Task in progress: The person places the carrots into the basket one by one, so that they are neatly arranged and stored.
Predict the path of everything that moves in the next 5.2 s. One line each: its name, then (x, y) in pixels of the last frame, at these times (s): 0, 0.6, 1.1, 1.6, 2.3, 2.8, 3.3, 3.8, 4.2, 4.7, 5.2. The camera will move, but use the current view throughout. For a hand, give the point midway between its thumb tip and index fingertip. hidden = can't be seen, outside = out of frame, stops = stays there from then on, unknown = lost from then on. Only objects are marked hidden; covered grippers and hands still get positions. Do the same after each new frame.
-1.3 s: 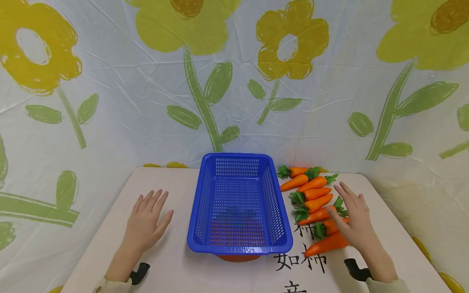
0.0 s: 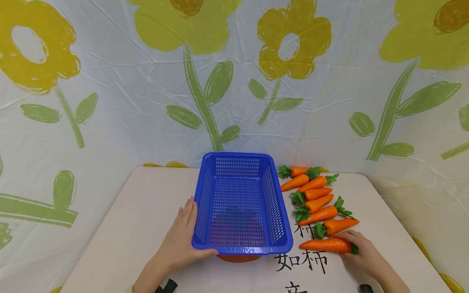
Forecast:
orange carrot with green leaves: (330, 245) (332, 238) (331, 218) (324, 197) (310, 173) (287, 155) (257, 149) (241, 153) (239, 164) (238, 173) (238, 176)
right hand: (339, 248) (343, 239) (343, 221) (335, 201) (323, 175) (299, 156) (270, 149) (251, 154) (247, 164) (248, 172) (250, 175)

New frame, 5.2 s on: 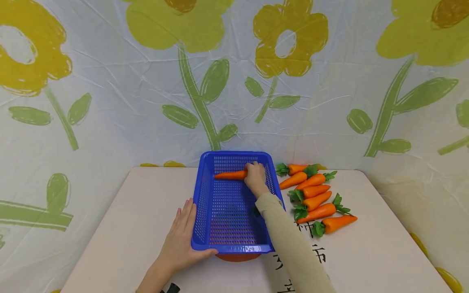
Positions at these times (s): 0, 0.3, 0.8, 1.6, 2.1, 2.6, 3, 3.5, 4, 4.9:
right hand: (248, 174) (249, 174) (247, 171) (249, 153) (272, 150) (319, 156) (355, 173) (357, 208) (354, 222) (351, 224)

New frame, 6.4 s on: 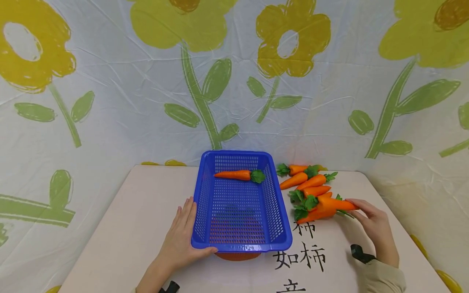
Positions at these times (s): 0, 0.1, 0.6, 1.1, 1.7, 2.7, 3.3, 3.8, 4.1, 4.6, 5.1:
orange carrot with green leaves: (331, 204) (328, 201) (318, 181) (302, 160) (263, 136) (231, 165) (231, 181) stops
right hand: (350, 204) (349, 203) (341, 187) (326, 166) (284, 142) (249, 166) (248, 182) stops

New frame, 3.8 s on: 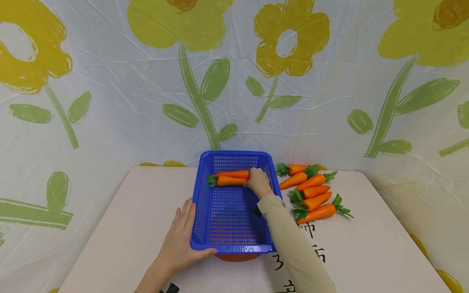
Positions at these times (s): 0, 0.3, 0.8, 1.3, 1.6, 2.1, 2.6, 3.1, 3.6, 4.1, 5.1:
right hand: (248, 181) (248, 182) (249, 181) (248, 180) (249, 180) (251, 173) (272, 162) (320, 166) (346, 192) (332, 210) (329, 214)

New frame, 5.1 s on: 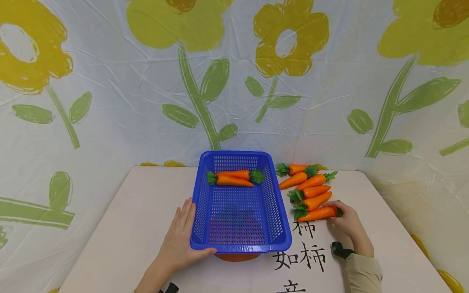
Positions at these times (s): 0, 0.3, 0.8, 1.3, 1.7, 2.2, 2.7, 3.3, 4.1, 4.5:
orange carrot with green leaves: (322, 213) (323, 214) (324, 211) (326, 206) (323, 200) (324, 190) (316, 178) (295, 162) (249, 157) (236, 168)
right hand: (330, 214) (331, 214) (334, 211) (333, 206) (330, 201) (332, 193) (325, 182) (303, 164) (258, 159) (246, 169)

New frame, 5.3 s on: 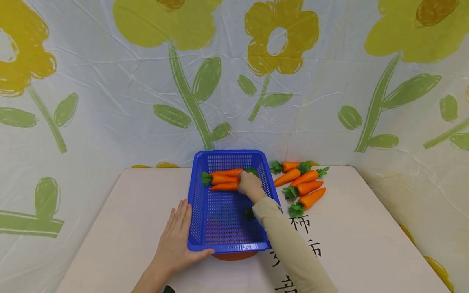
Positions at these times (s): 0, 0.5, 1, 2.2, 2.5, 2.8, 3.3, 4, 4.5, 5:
orange carrot with green leaves: (309, 199) (309, 199) (309, 199) (309, 199) (309, 199) (309, 199) (308, 200) (308, 202) (311, 207) (314, 208)
right hand: (238, 181) (238, 181) (238, 181) (275, 165) (308, 166) (330, 175) (323, 195) (319, 200) (323, 204) (328, 208)

